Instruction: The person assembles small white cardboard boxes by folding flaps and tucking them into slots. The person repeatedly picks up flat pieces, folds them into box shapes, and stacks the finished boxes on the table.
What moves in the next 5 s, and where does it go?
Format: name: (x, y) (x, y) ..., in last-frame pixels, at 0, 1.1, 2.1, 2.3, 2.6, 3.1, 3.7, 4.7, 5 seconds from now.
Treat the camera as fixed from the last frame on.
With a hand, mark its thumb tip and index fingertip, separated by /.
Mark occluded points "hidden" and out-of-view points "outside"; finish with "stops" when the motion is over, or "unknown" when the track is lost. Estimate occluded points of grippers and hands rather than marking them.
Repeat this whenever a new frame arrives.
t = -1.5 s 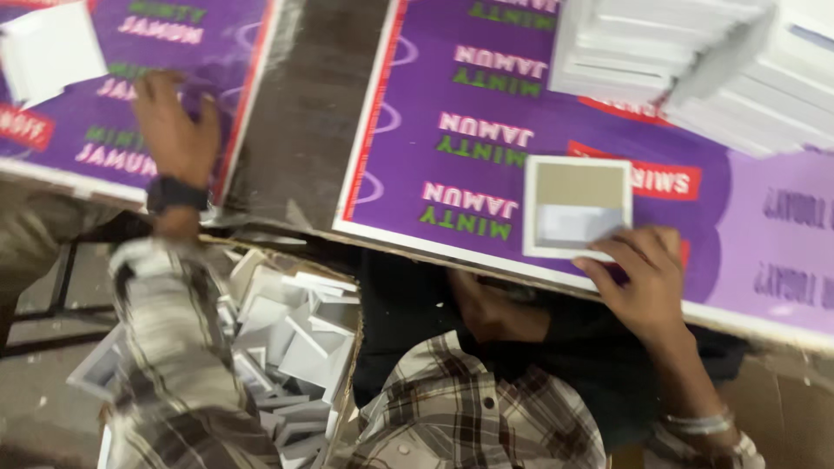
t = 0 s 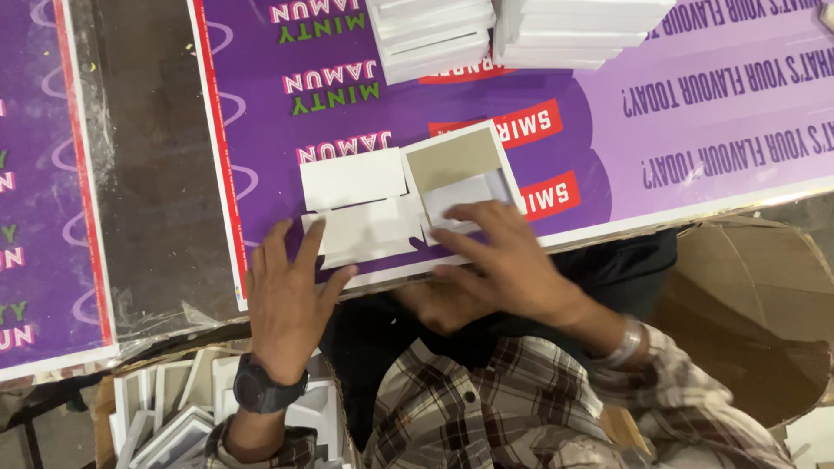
white slotted card insert: (361, 206) (459, 174) (459, 187) stops
left hand: (351, 266)/(319, 225) (444, 246)/(435, 229) (438, 246)/(425, 222) (438, 246)/(428, 225) (438, 246)/(435, 229) (428, 245)/(435, 228) (438, 246)/(435, 232) (431, 244)/(438, 229) (431, 244)/(438, 230)
right hand: (444, 269)/(437, 231) (510, 227)/(508, 203) (496, 243)/(501, 221) (496, 243)/(501, 220) (495, 243)/(501, 219) (501, 241)/(500, 220) (483, 248)/(495, 206) (451, 179)/(432, 149) (459, 163)/(460, 119)

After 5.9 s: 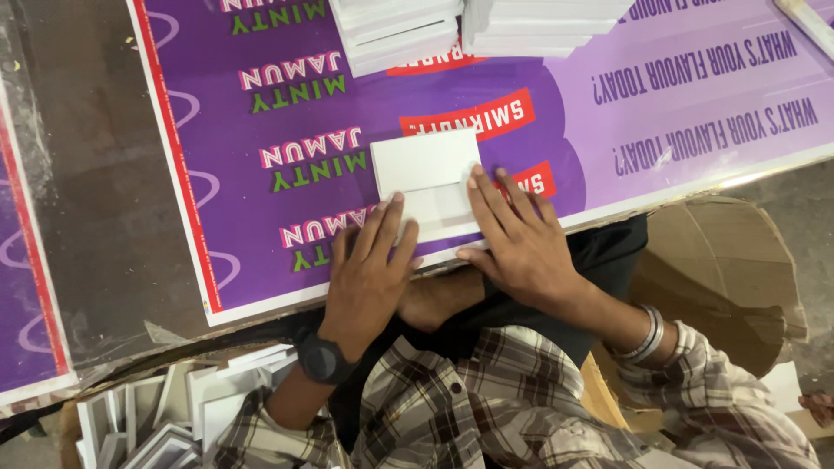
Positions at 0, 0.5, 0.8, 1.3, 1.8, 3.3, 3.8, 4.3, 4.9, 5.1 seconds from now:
left hand: (415, 255)/(410, 220) (410, 255)/(399, 209) (408, 250)/(398, 208) (409, 252)/(399, 218) (408, 254)/(399, 219) (275, 416)/(230, 401) (257, 416)/(215, 404) (257, 411)/(227, 401) (250, 428)/(233, 413) (233, 426)/(222, 405)
right hand: (457, 252)/(477, 184) (466, 239)/(478, 182) (469, 232)/(475, 188) (472, 234)/(474, 182) (472, 236)/(481, 190) (573, 23)/outside (511, 19)/outside (507, 45)/outside (516, 3)/outside outside

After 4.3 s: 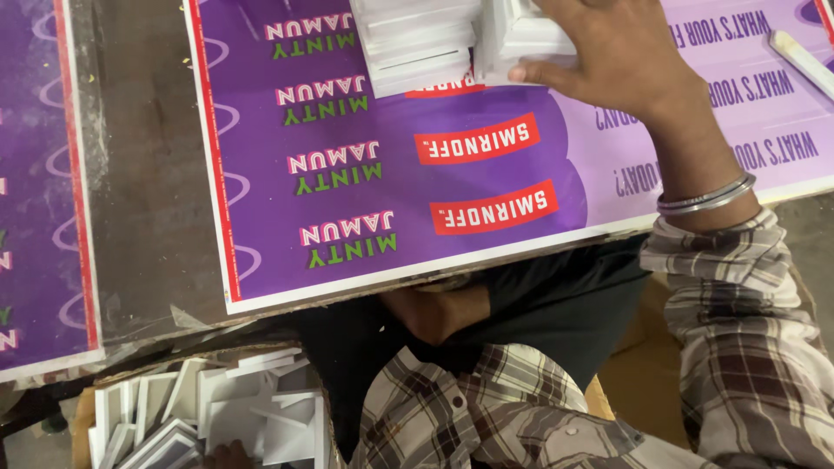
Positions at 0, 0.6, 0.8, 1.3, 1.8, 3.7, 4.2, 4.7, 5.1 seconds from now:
white cardboard box tray: hidden hidden hidden hidden (210, 371) (491, 170) stops
white slotted card insert: hidden hidden hidden hidden hidden hidden (20, 200) (70, 159) (206, 143)
left hand: (260, 421)/(232, 408) (252, 438)/(237, 422) (235, 433)/(227, 411) (207, 434)/(198, 416) (115, 388)/(116, 359) unknown
right hand: (518, 76)/(540, 9) (525, 40)/(515, 6) (527, 36)/(519, 4) (562, 41)/(567, 4) (526, 102)/(529, 55) (510, 220)/(526, 204) (511, 221)/(526, 206) (514, 217)/(530, 203) (505, 224)/(520, 194)

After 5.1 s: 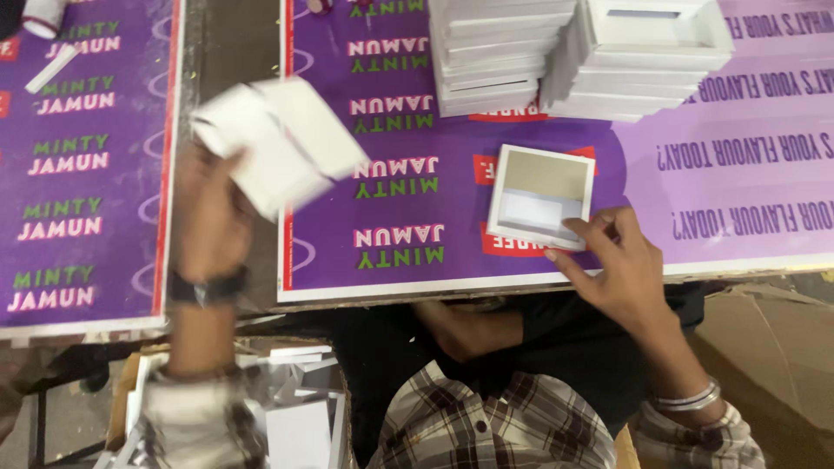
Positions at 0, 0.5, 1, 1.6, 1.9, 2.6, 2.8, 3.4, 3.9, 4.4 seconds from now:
white cardboard box tray: (542, 197) (545, 200) (521, 211) (508, 225) (516, 225) (518, 227) (516, 228) stops
white slotted card insert: (280, 143) (586, 206) (676, 184) (730, 170) (697, 164) (531, 213) (518, 224) (510, 231) stops
left hand: (244, 148)/(226, 113) (555, 271)/(549, 242) (484, 260)/(500, 242) (462, 285)/(487, 262) (500, 290)/(497, 235) (495, 272)/(489, 251) (488, 276)/(483, 258) (485, 286)/(485, 264) stops
right hand: (552, 254)/(571, 226) (633, 257)/(631, 249) (692, 228)/(696, 220) (770, 182)/(767, 175) (719, 241)/(730, 239) (563, 285)/(573, 262) (553, 284)/(556, 265) (551, 285)/(547, 264) (554, 283)/(551, 262) (544, 287)/(545, 263)

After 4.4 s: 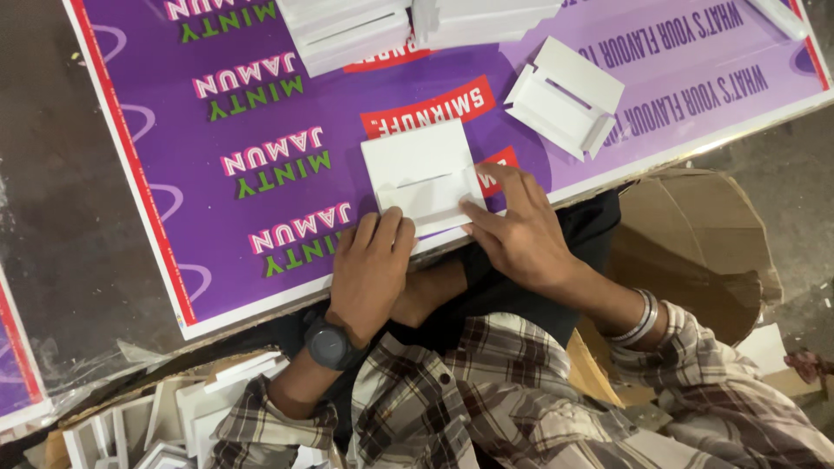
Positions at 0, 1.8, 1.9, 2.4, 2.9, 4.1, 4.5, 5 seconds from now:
white slotted card insert: (564, 98) (564, 98) (564, 98) (564, 98) (564, 98) (564, 98) (625, 76) (389, 192)
white cardboard box tray: hidden (274, 439) (274, 439) (273, 437) (319, 230) (397, 193) (385, 179) (380, 177)
left hand: (412, 245)/(409, 222) (211, 412)/(182, 426) (254, 415)/(207, 423) (274, 420)/(246, 413) (244, 265)/(229, 230) (404, 270)/(400, 237) (356, 259)/(361, 224) (379, 257)/(321, 187)
right hand: (469, 230)/(464, 204) outside outside (615, 30)/outside (480, 211)/(469, 163) (494, 216)/(496, 194) (623, 141)/(618, 143) (452, 223)/(448, 206)

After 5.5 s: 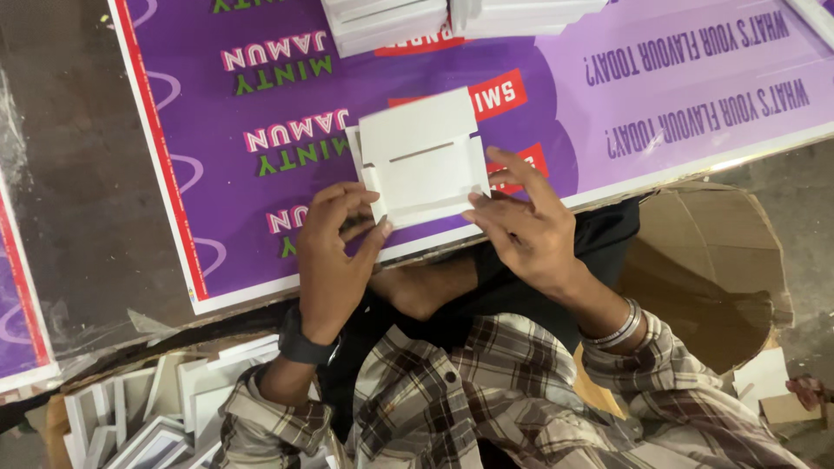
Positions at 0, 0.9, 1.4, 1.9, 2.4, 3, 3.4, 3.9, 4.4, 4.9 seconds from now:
white slotted card insert: (424, 156) (413, 169) (413, 170) (412, 172) (413, 173) (410, 174) (416, 175) (417, 174) (415, 178) (477, 151)
white cardboard box tray: (410, 172) (410, 171) (411, 172) (411, 173) (413, 175) (409, 177) (415, 177) (414, 174) (414, 176) (477, 155)
left hand: (389, 225)/(377, 198) (392, 239)/(385, 213) (380, 242)/(385, 214) (382, 245)/(392, 216) (397, 242)/(399, 217) (388, 244)/(403, 217) (388, 243)/(404, 217) (390, 242)/(405, 218) (390, 248)/(399, 226) (397, 278)/(403, 254)
right hand: (468, 210)/(470, 195) (467, 219)/(459, 198) (468, 225)/(461, 198) (467, 220)/(460, 202) (463, 224)/(460, 203) (413, 187)/(379, 114) (411, 171)/(383, 133) (439, 182)/(443, 139) (439, 251)/(459, 183) (538, 199)/(532, 182)

